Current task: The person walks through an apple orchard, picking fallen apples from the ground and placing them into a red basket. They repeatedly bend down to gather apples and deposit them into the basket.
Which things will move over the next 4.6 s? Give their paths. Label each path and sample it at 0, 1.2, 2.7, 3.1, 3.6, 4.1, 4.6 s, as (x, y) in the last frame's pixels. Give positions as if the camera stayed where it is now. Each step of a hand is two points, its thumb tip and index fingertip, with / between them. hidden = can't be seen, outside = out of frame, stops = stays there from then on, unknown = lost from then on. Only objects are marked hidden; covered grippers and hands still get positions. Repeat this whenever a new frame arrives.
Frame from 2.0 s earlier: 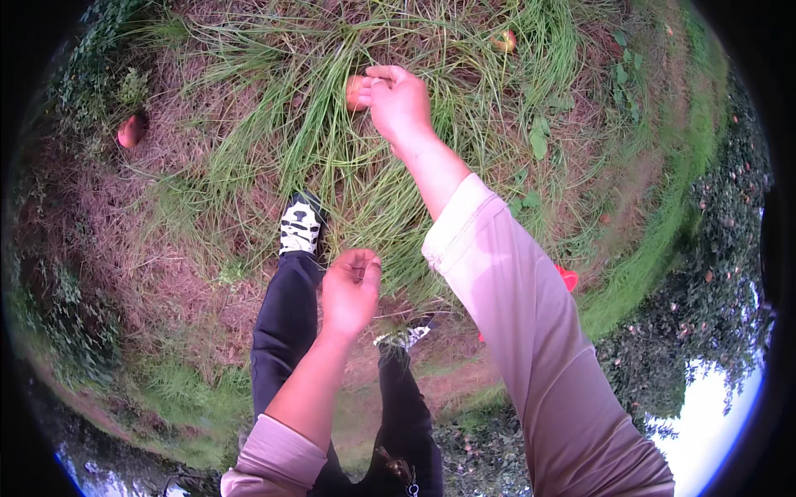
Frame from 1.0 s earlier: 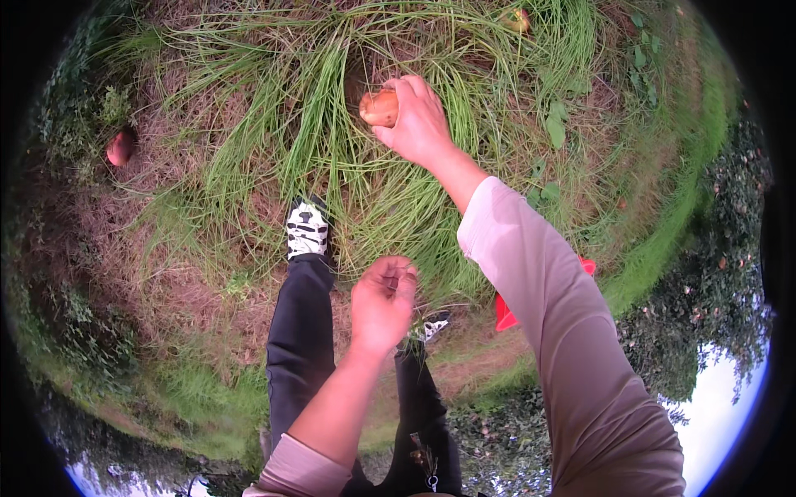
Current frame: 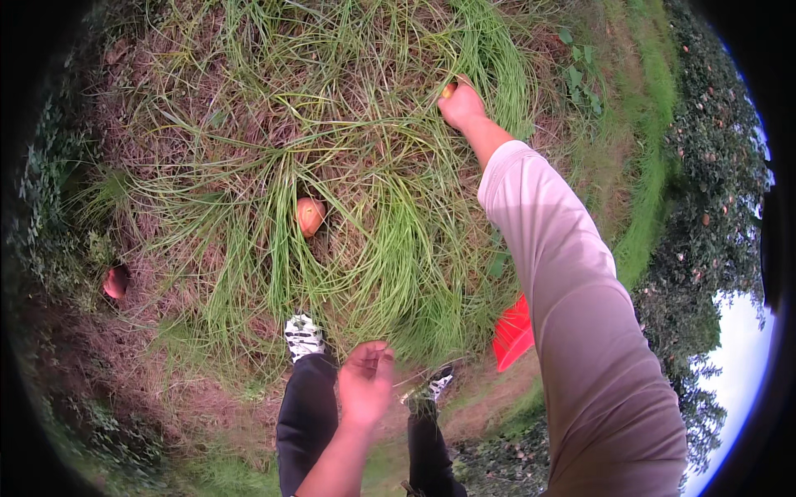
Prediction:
small red and yellow apple: (449, 91) (494, 277) (438, 379) (457, 385) (512, 364) (512, 364) (479, 377)
left hand: (391, 353)/(388, 349) (389, 363)/(389, 361) (432, 374)/(433, 365) (424, 380)/(421, 381) (408, 390)/(404, 375) (406, 384)/(399, 371) (427, 379)/(417, 366)
right hand: (439, 100)/(451, 83) (490, 302)/(497, 238) (450, 372)/(436, 365) (463, 378)/(451, 372) (513, 359)/(510, 357) (516, 361)/(511, 354) (482, 371)/(476, 364)

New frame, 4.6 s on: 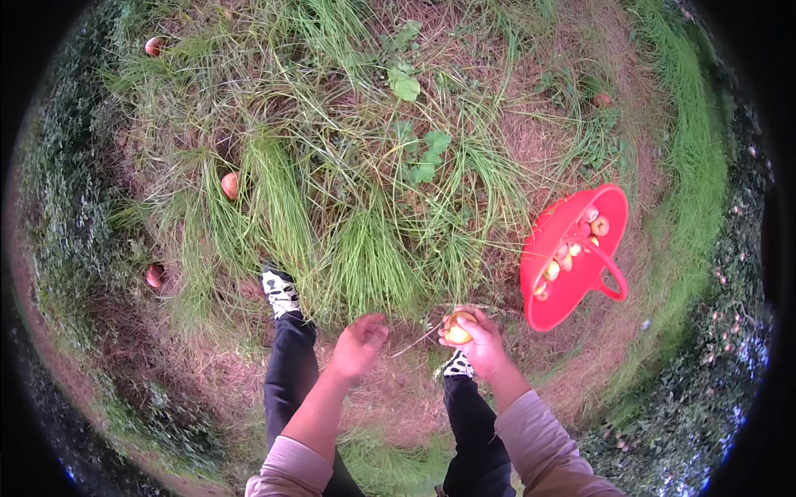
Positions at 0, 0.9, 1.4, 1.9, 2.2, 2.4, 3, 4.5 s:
small red and yellow apple: (459, 328) (136, 247) stops
left hand: (387, 332)/(382, 319) (278, 309)/(286, 293) (117, 291)/(125, 263) (37, 209)/(48, 190) (37, 168)/(52, 157) (41, 142)/(50, 132) (55, 133)/(64, 126) (71, 142)/(79, 140)
right hand: (461, 319)/(456, 311) (284, 248)/(301, 209) (99, 301)/(104, 262) (109, 163)/(132, 127) (160, 125)/(188, 111) (137, 87)/(161, 70) (132, 70)/(151, 57) (155, 49)/(175, 31)

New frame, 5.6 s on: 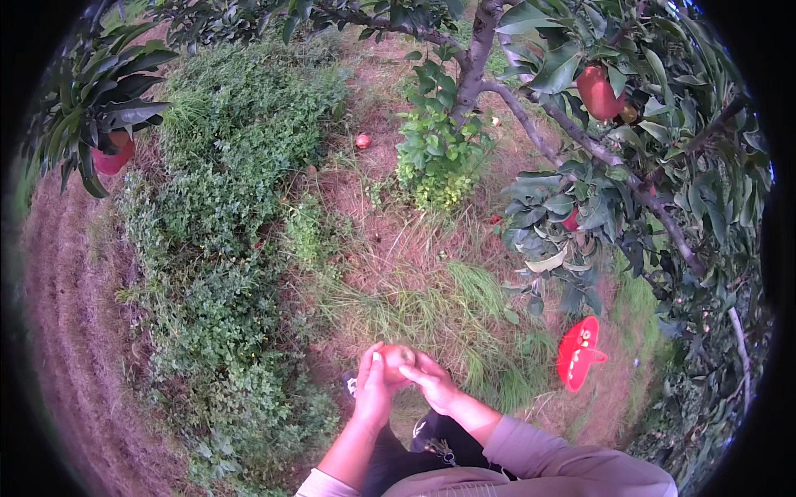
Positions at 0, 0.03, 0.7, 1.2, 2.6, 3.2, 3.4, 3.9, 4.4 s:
red and pale green apple: (396, 363) (398, 368) (559, 443) (583, 468) (359, 366) (344, 271) (337, 272) (337, 275) (331, 266)
red and yellow apple with a dark spot: (260, 238) (260, 238) (260, 238) (260, 238) (260, 238) (260, 238) (260, 238) (247, 249) (270, 238)
left hand: (374, 354)/(383, 343) (376, 357)/(385, 345) (546, 422)/(545, 409) (567, 444)/(575, 431) (344, 359)/(345, 349) (309, 283)/(305, 280) (281, 260)/(279, 257) (253, 249)/(247, 251) (276, 241)/(259, 236)
right hand: (403, 366)/(395, 351) (407, 366)/(397, 353) (561, 425)/(544, 413) (600, 445)/(579, 442) (359, 361)/(358, 354) (353, 271)/(350, 277) (345, 274)/(341, 277) (341, 276)/(338, 279) (335, 270)/(331, 268)

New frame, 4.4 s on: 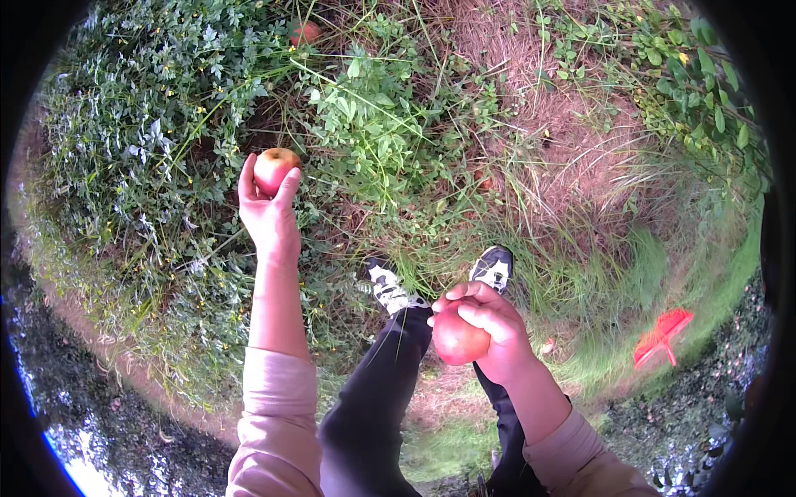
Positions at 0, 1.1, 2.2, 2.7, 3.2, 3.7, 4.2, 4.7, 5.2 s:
red and pale green apple: (460, 333) (480, 359) hidden (506, 383) (529, 473) outside outside (549, 459) (452, 375)
red and yellow apple with a dark spot: (277, 171) (484, 332) (579, 295) (554, 358) (585, 466) outside outside (636, 441) (523, 286)
cracked red-orange apple: (305, 34) (305, 34) (300, 34) (288, 121) (341, 181) (564, 311) (562, 335) stops
left hand: (296, 169)/(254, 153) (473, 365)/(513, 280) (315, 27)/(297, 18) (204, 128)/(281, 51) (470, 232)/(430, 157) (597, 357)/(584, 298) (423, 304)/(427, 254) (346, 4)/outside outside
right hand: (464, 310)/(452, 291) (489, 337)/(443, 295) (535, 369)/(506, 281) (525, 364)/(488, 301) (538, 470)/(518, 404) outside/(529, 465) outside/(516, 460) (574, 450)/(539, 377) (499, 362)/(446, 300)

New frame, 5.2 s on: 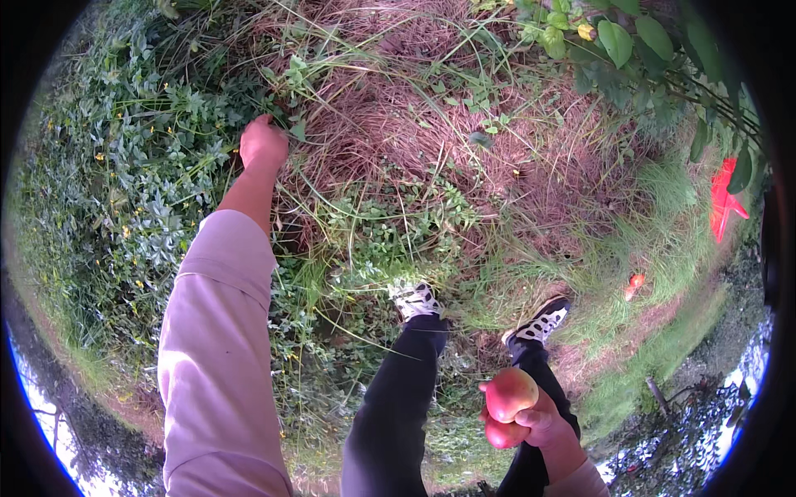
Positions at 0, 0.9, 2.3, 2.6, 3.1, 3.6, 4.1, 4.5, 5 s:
red and pale green apple: (505, 429) (522, 481) (611, 481) (622, 473) (633, 478) (618, 475) (644, 459) (677, 414) (713, 373)
red and yellow apple with a dark spot: (511, 394) (530, 444) (628, 453) (638, 445) (637, 461) (613, 469) (643, 451) (679, 403) (716, 360)
red apple with a yellow blemish: (264, 125) (334, 284) (621, 416) (625, 434) (629, 468) (612, 469) (647, 453) (687, 399) (721, 354)
left hand: (285, 131)/(276, 122) (248, 289)/(321, 209) (619, 417)/(616, 358) (626, 414)/(629, 393) (611, 455)/(618, 437) (595, 449)/(598, 449) (635, 430)/(635, 427) (674, 388)/(672, 380) (717, 349)/(716, 342)
right hand: (522, 419)/(497, 380) (542, 476)/(510, 418) (635, 475)/(613, 433) (643, 465)/(628, 427) (649, 469)/(619, 459) (625, 477)/(597, 465) (652, 455)/(631, 447) (684, 410)/(674, 395) (719, 367)/(714, 351)

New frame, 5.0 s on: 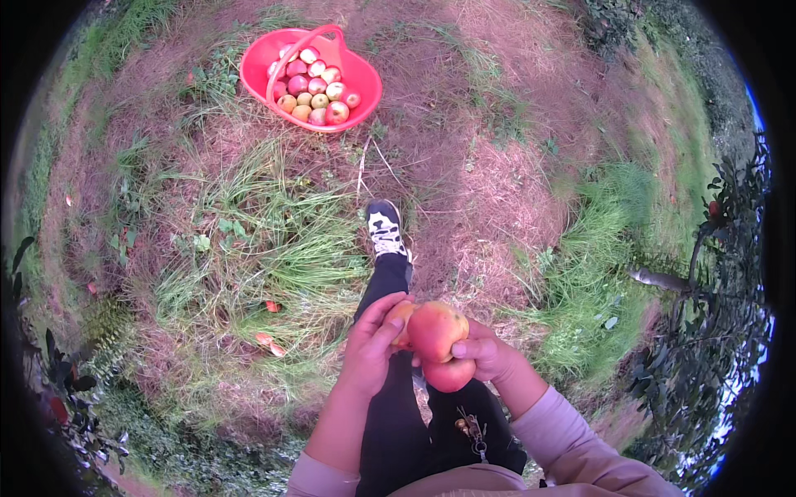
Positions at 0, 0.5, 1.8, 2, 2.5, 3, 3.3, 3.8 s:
red and pale green apple: (448, 370) (383, 142) hidden hidden hidden hidden hidden hidden
red and yellow apple with a dark spot: (438, 331) (377, 116) hidden hidden hidden hidden hidden hidden
red apple with a yellow blemish: (403, 323) (329, 142) hidden hidden hidden hidden hidden hidden
red plastic basket: (310, 81) (310, 81) (310, 81) (310, 81) (310, 81) (314, 74) (307, 89) (267, 68)
left hand: (393, 316)/(399, 294) (325, 131)/(324, 138) (341, 74)/(352, 81) (363, 7)/(392, 8) outside (322, 62)/(302, 66) (326, 72)/(310, 82) (259, 26)/(242, 56)
right hand: (453, 347)/(413, 317) (369, 111)/(377, 123) (338, 48)/(345, 54) (378, 1)/(378, 6) outside (530, 100)/(529, 104) (538, 102)/(538, 100) (562, 86)/(553, 90)

